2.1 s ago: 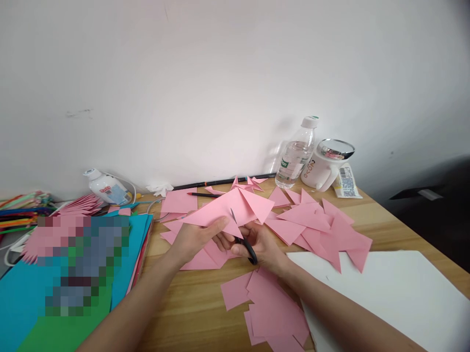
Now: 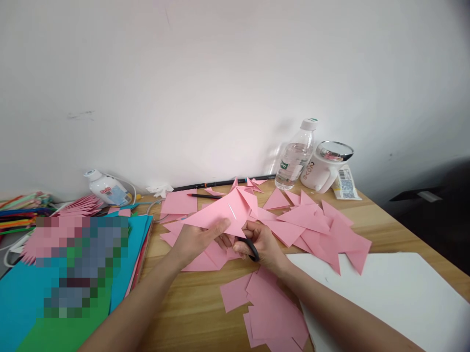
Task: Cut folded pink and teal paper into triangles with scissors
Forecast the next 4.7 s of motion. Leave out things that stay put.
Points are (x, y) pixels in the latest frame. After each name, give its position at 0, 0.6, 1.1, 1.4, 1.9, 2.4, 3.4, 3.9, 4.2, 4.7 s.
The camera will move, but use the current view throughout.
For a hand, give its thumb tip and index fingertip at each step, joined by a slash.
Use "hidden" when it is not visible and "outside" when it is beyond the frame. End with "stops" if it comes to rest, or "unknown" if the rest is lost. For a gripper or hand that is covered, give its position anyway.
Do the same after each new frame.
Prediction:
black-handled scissors: (249, 244) (242, 240) (241, 239) (243, 238) (244, 238) (245, 238) (239, 258) (237, 258) (236, 257) (235, 254)
folded pink paper triangle: (217, 215) (219, 219) (219, 218) (220, 218) (221, 218) (221, 218) (218, 225) (289, 218) (295, 219) (289, 223)
left hand: (230, 222)/(231, 237) (218, 214)/(213, 227) (218, 212)/(221, 213) (219, 214)/(220, 220) (221, 212)/(225, 215) (222, 212)/(225, 213) (221, 213)/(216, 225) (306, 227)/(287, 229) (282, 219)/(284, 211) (262, 213)/(261, 208)
right hand: (235, 253)/(238, 241) (230, 258)/(241, 235) (230, 252)/(242, 242) (230, 249)/(242, 245) (231, 246)/(242, 247) (232, 247)/(243, 245) (224, 258)/(226, 242) unknown

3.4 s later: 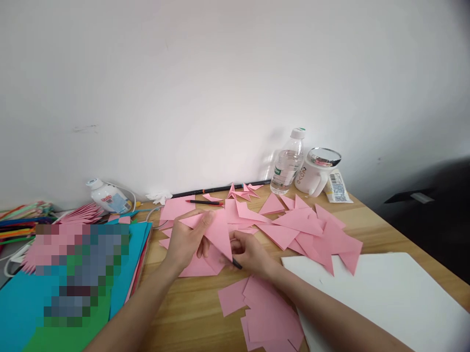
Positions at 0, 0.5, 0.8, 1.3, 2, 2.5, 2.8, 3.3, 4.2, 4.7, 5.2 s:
black-handled scissors: (236, 262) (234, 262) (233, 261) (232, 259) (234, 241) (250, 228) (251, 226) (249, 231) (247, 232) (230, 255) (230, 255)
folded pink paper triangle: (215, 230) (281, 222) (289, 222) (284, 226) stops
small folded pink paper piece: (241, 214) (241, 214) (241, 214) (237, 207) (191, 190) (225, 229) (228, 224) (224, 225) (217, 218) (188, 208) (201, 213)
left hand: (217, 218)/(213, 230) (297, 230)/(280, 232) (277, 223)/(279, 215) (258, 218)/(258, 213) (166, 185)/(164, 183) (211, 217)/(206, 206) (207, 217)/(214, 211) (225, 230)/(226, 242) (223, 229)/(224, 236) (204, 220)/(207, 230) (219, 229)/(218, 239)

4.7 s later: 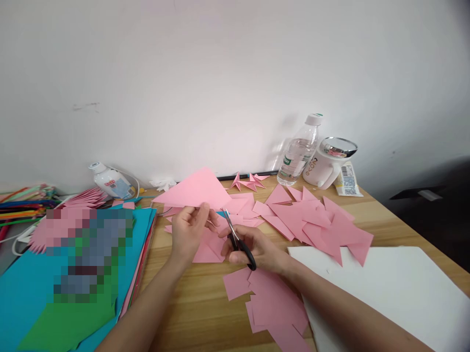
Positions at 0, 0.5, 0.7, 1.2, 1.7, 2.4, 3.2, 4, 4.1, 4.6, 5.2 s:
small folded pink paper piece: (197, 191) (211, 197) (211, 197) (212, 197) (211, 197) (211, 196) (213, 198) (212, 199) (212, 199) (212, 199) (216, 203)
left hand: (210, 206)/(214, 216) (226, 216)/(224, 225) (226, 215)/(224, 227) (226, 216)/(225, 226) (225, 215)/(224, 225) (227, 215)/(226, 225) (222, 214)/(224, 225) (223, 215)/(224, 226) (223, 215)/(224, 226) (220, 212)/(221, 223) (222, 216)/(225, 228)
right hand: (232, 264)/(226, 244) (232, 265)/(225, 244) (232, 263)/(227, 243) (229, 257)/(231, 246) (230, 261)/(234, 247) (231, 256)/(230, 246) (232, 259)/(226, 241) (230, 253)/(230, 246) (230, 249)/(230, 246) (229, 252)/(231, 245) (230, 258)/(235, 248)

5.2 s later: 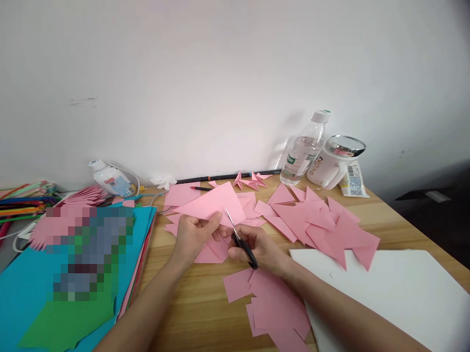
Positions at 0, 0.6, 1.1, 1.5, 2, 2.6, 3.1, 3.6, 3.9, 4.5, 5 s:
small folded pink paper piece: (216, 203) (215, 203) (215, 202) (215, 202) (215, 203) (218, 209) (218, 208) (217, 209) (217, 208) (217, 209) (218, 214)
right hand: (231, 260)/(235, 249) (231, 258)/(230, 245) (229, 255)/(230, 246) (229, 255)/(232, 246) (230, 252)/(233, 247) (232, 259)/(238, 246) (231, 256)/(235, 246) (230, 255)/(232, 246) (230, 253)/(233, 248) (229, 250)/(234, 247) (230, 252)/(227, 242)

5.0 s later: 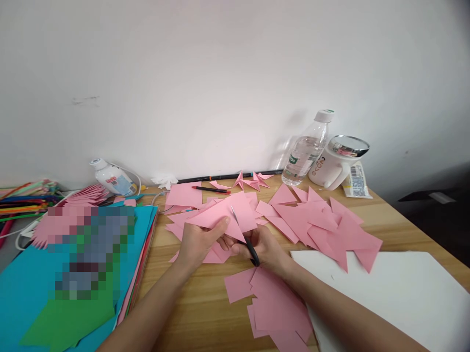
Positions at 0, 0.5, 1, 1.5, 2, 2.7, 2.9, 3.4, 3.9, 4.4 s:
left hand: (229, 219)/(231, 224) (231, 221)/(231, 227) (225, 218)/(224, 230) (223, 216)/(225, 221) (226, 220)/(223, 233) (229, 220)/(227, 241) (228, 220)/(226, 240) stops
right hand: (231, 253)/(229, 242) (231, 252)/(231, 244) (230, 253)/(232, 241) (235, 262)/(231, 246) (233, 257)/(230, 241) (231, 256)/(232, 249) (230, 254)/(239, 253) (230, 258)/(239, 254) (229, 255)/(246, 257) (230, 253)/(244, 252)

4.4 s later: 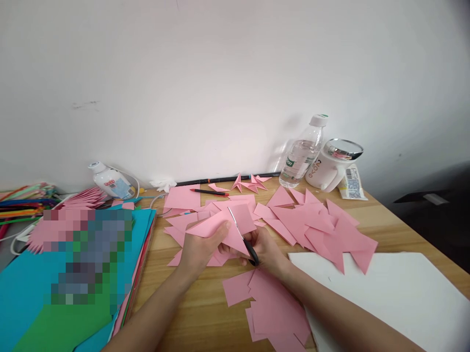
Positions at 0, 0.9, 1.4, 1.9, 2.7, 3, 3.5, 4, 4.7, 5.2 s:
black-handled scissors: (247, 244) (252, 229) (254, 222) (256, 223) (263, 218) (267, 218) (268, 215) (243, 239) stops
small folded pink paper piece: (220, 224) (292, 216) (304, 220) stops
large folded pink paper: (213, 261) (213, 261) (213, 261) (216, 241) (220, 213) (225, 207) (213, 177) (224, 185) (224, 194) (223, 193)
left hand: (229, 229)/(223, 241) (307, 209)/(288, 240) (249, 214)/(236, 215) unknown

